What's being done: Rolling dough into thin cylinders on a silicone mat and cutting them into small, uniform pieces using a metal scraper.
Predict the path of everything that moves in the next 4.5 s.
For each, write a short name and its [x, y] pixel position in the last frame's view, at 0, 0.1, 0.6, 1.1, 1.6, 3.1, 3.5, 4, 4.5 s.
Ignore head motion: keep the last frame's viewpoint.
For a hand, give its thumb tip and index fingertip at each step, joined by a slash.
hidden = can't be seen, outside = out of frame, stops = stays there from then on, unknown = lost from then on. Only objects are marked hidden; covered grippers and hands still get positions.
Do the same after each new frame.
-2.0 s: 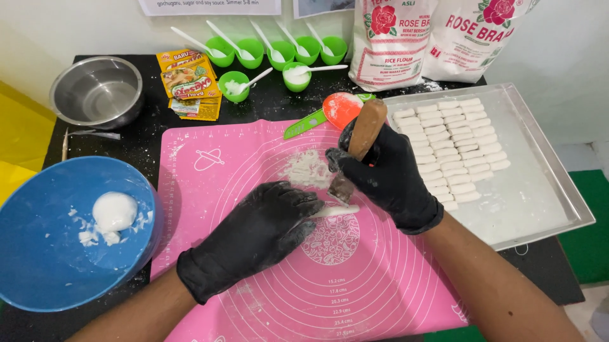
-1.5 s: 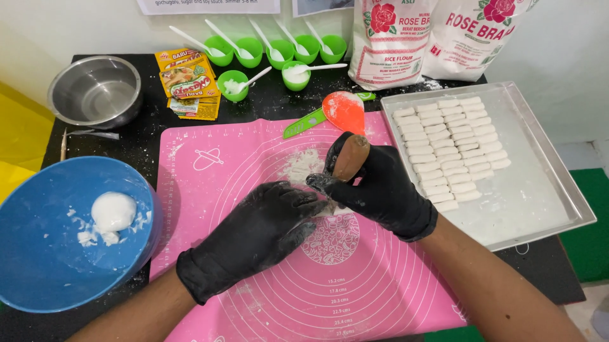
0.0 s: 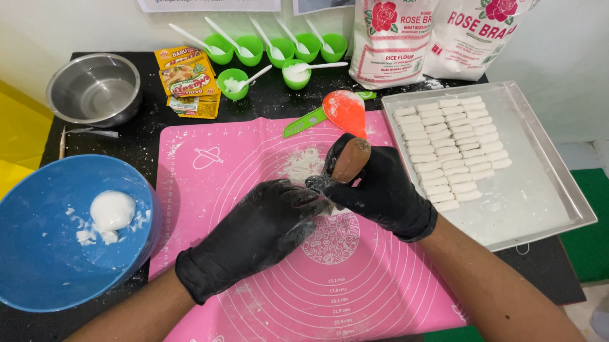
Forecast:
metal scraper with wooden handle: [341, 179] [340, 178] [341, 179] [341, 178] [340, 179] [336, 183] [335, 186] stops
right hand: [319, 184]/[335, 177] [323, 186]/[334, 176] [328, 186]/[336, 175] [321, 185]/[339, 184] [319, 187]/[333, 179] [315, 193]/[331, 186] [318, 193]/[339, 194] [313, 200]/[330, 194] [316, 198]/[329, 189]

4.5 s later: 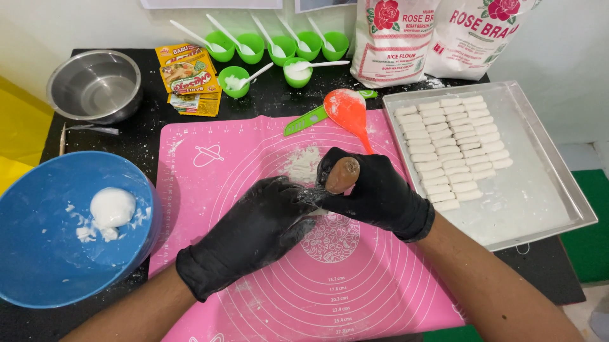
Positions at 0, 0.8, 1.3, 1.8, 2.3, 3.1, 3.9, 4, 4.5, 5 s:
metal scraper with wooden handle: [333, 188] [336, 174] [326, 179] [321, 177] [318, 181] [314, 183] [310, 187] [309, 187] [312, 190] [312, 184]
left hand: [319, 215]/[331, 211] [291, 198]/[305, 169] [299, 198]/[299, 204] [299, 197]/[292, 195] [299, 197]/[292, 192] [297, 195]/[289, 186] [297, 193]/[286, 196] [295, 195]/[286, 197] [290, 194]/[277, 202] [282, 176]/[284, 168]
right hand: [317, 197]/[329, 188] [320, 182]/[326, 178] [312, 190]/[314, 176] [320, 188]/[318, 171] [313, 194]/[315, 174] [312, 194]/[310, 175] [300, 200]/[298, 177] [301, 201]/[298, 177] [309, 202]/[310, 182] [315, 194]/[314, 176]

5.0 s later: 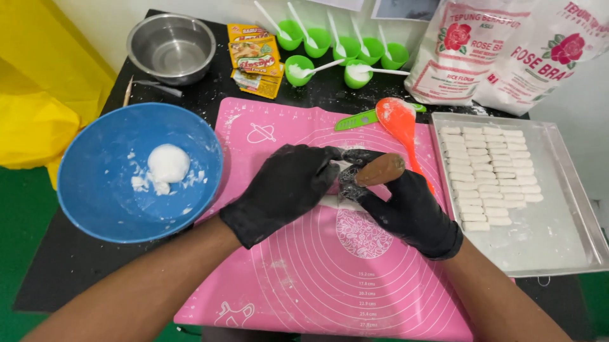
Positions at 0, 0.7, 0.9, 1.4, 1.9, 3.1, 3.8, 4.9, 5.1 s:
metal scraper with wooden handle: [360, 180] [337, 165] [340, 166] [339, 172] [337, 174] [334, 177] [329, 182] [315, 174] [312, 177]
left hand: [335, 167]/[336, 160] [309, 136]/[316, 156] [314, 135]/[319, 161] [330, 150]/[327, 153] [326, 158]/[324, 152] [321, 161]/[324, 149] [319, 166]/[317, 157] [286, 115]/[322, 143] [282, 112]/[324, 134]
right hand: [360, 190]/[364, 173] [329, 176]/[333, 161] [331, 178]/[335, 161] [331, 184]/[330, 167] [330, 186]/[333, 167] [328, 188]/[329, 169] [322, 192]/[324, 177] [313, 183]/[316, 169] [309, 188]/[313, 175]

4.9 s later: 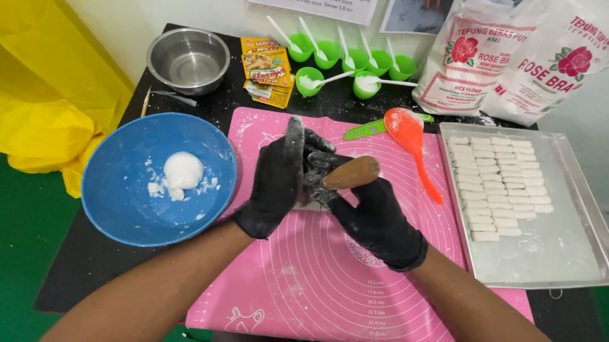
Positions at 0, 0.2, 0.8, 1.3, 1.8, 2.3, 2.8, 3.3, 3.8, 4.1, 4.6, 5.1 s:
metal scraper with wooden handle: [328, 182] [325, 186] [322, 185] [320, 187] [318, 189] [315, 189] [314, 191] [339, 181] [425, 144] [419, 158] [418, 162] [434, 174]
left hand: [302, 125]/[335, 153] [297, 122]/[337, 143] [291, 121]/[326, 145] [286, 121]/[325, 146] [275, 123]/[324, 147] [268, 123]/[322, 147] [271, 121]/[325, 142] [284, 122]/[326, 133] [358, 168]/[353, 165] [372, 212]/[375, 196] [367, 225]/[379, 206] [375, 234]/[389, 215]
right hand: [326, 192]/[329, 178] [322, 196]/[326, 184] [318, 194]/[321, 178] [316, 195]/[317, 179] [312, 196]/[314, 180] [305, 202]/[310, 184] [305, 201]/[315, 183] [319, 189]/[322, 168] [408, 154]/[421, 135] [408, 163]/[418, 142] [405, 166]/[412, 151] [426, 181]/[430, 180]

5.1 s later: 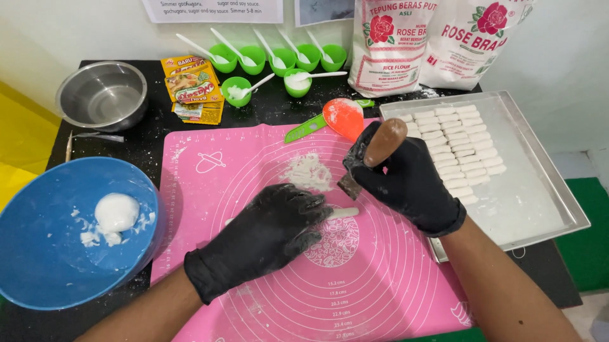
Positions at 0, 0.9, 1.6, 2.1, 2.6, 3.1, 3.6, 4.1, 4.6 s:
metal scraper with wooden handle: [368, 161] [365, 187] [365, 191] [363, 198] [378, 169] [374, 165] [377, 141] [374, 140] [361, 145]
tiny white dough scrap: hidden hidden hidden hidden [318, 198] hidden hidden hidden [141, 249]
left hand: [319, 235]/[330, 213] [316, 236]/[327, 215] [316, 233]/[327, 213] [317, 234]/[329, 213] [293, 186]/[311, 175] [289, 193]/[301, 194] [317, 215]/[312, 205] [94, 246]/[111, 212] [325, 243]/[329, 205]
right hand: [363, 170]/[365, 168] [340, 183]/[365, 188] [343, 188]/[361, 191] [342, 197]/[364, 196] [361, 171]/[358, 167] [363, 169]/[351, 163] [352, 149]/[357, 139] [361, 148]/[362, 138] [353, 146]/[355, 127]

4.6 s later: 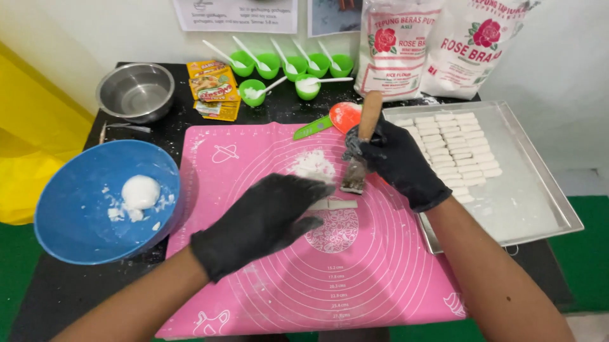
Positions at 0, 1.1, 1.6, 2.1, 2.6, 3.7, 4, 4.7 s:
metal scraper with wooden handle: [363, 144] [364, 141] [354, 151] [352, 155] [350, 158] [345, 181] [344, 195] [362, 167]
short white dough piece: [343, 204] [343, 204] [343, 204] [346, 205] [346, 208] [350, 231] [355, 243] [351, 231]
left hand: [325, 224]/[330, 191] [333, 221]/[331, 179] [337, 226]/[329, 177] [336, 225]/[327, 176] [335, 226]/[327, 177] [331, 204]/[324, 173] [329, 199]/[323, 170] [335, 199]/[339, 191]
right hand: [355, 145]/[358, 128] [359, 140]/[361, 133] [352, 152]/[349, 138] [349, 160]/[347, 149] [347, 161]/[346, 159] [345, 188]/[341, 182] [344, 204]/[334, 194] [359, 169]/[350, 164]

